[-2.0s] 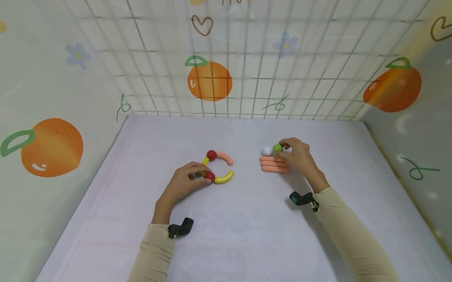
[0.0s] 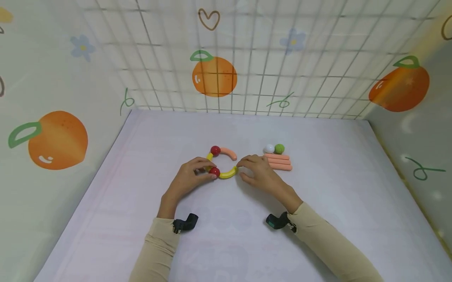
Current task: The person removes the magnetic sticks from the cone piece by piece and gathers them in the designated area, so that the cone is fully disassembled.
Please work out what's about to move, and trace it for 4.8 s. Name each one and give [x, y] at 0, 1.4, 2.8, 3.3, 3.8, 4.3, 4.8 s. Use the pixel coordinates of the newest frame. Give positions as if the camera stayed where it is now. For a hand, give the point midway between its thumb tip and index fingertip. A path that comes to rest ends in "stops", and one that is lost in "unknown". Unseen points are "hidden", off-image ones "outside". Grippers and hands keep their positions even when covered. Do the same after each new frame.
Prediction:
curved yellow stick: [229, 175] [228, 182] [270, 170] [275, 170] stops
red ball: [215, 172] [217, 174] [217, 171] [217, 171] [217, 171] [218, 172] [226, 172]
right hand: [237, 171] [230, 183] [269, 172] [277, 173] stops

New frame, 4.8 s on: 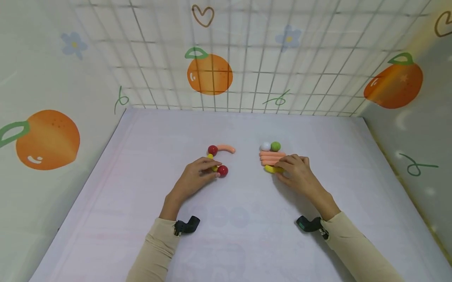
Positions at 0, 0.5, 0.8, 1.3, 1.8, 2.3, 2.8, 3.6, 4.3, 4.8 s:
red ball: [222, 171] [230, 168] [231, 168] [228, 165] [229, 170] [239, 165] [258, 157] [280, 146] [287, 142] [287, 142]
curved yellow stick: [211, 161] [218, 164] [219, 167] [216, 165] stops
curved pink stick: [227, 147] [228, 145] [223, 146] [220, 144] stops
right hand: [274, 171] [254, 169] [237, 169] [227, 167] [227, 172] [237, 168] [255, 160] [278, 149] [284, 144] [286, 143]

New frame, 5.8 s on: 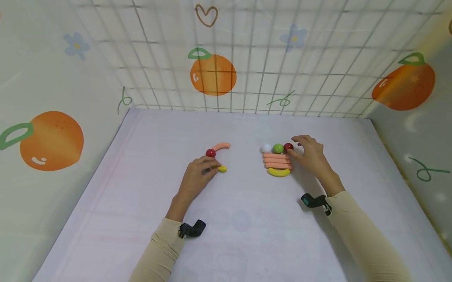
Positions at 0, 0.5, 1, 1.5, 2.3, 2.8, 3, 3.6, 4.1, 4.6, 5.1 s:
curved yellow stick: [219, 168] [227, 172] [230, 172] [229, 173] [234, 175] [249, 171] [255, 170] [271, 169] [279, 171] [279, 174] [281, 179]
red ball: [210, 154] [215, 161] stops
right hand: [288, 146] [267, 160] [241, 170] [229, 174] [234, 177] [249, 173] [255, 174] [270, 172] [279, 173] [283, 177] [280, 181]

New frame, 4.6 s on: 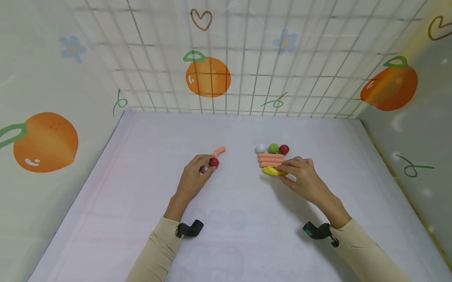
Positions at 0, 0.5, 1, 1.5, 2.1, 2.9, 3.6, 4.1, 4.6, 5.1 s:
red ball: [213, 162] [213, 162] [214, 162] [220, 167] [224, 170] [225, 168] [226, 168] [237, 169] [259, 157] [274, 151]
curved pink stick: [218, 150] [218, 150] [218, 151] [222, 155] [215, 157] [214, 165] stops
right hand: [277, 175] [275, 180] [275, 179] [275, 179] [264, 183] [232, 169] [223, 169] [234, 171] [257, 160] [272, 153]

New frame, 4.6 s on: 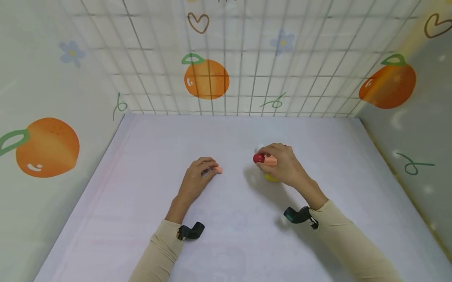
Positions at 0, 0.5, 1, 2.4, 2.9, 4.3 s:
red ball: [258, 158] [273, 151] [287, 145] [293, 149] hidden [295, 150]
curved pink stick: [216, 168] [217, 169] [217, 168] [216, 169] [215, 167] [231, 172]
left hand: [216, 170] [216, 169] [216, 169] [216, 170] [211, 163] [226, 170]
right hand: [256, 160] [271, 154] [285, 148] [292, 150] [278, 154] [237, 174]

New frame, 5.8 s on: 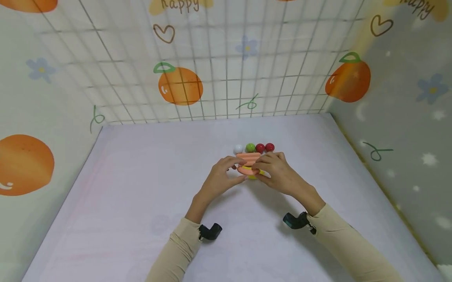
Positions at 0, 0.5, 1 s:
curved pink stick: [246, 171] [254, 173] [255, 177]
right hand: [252, 175] [260, 176] [260, 180]

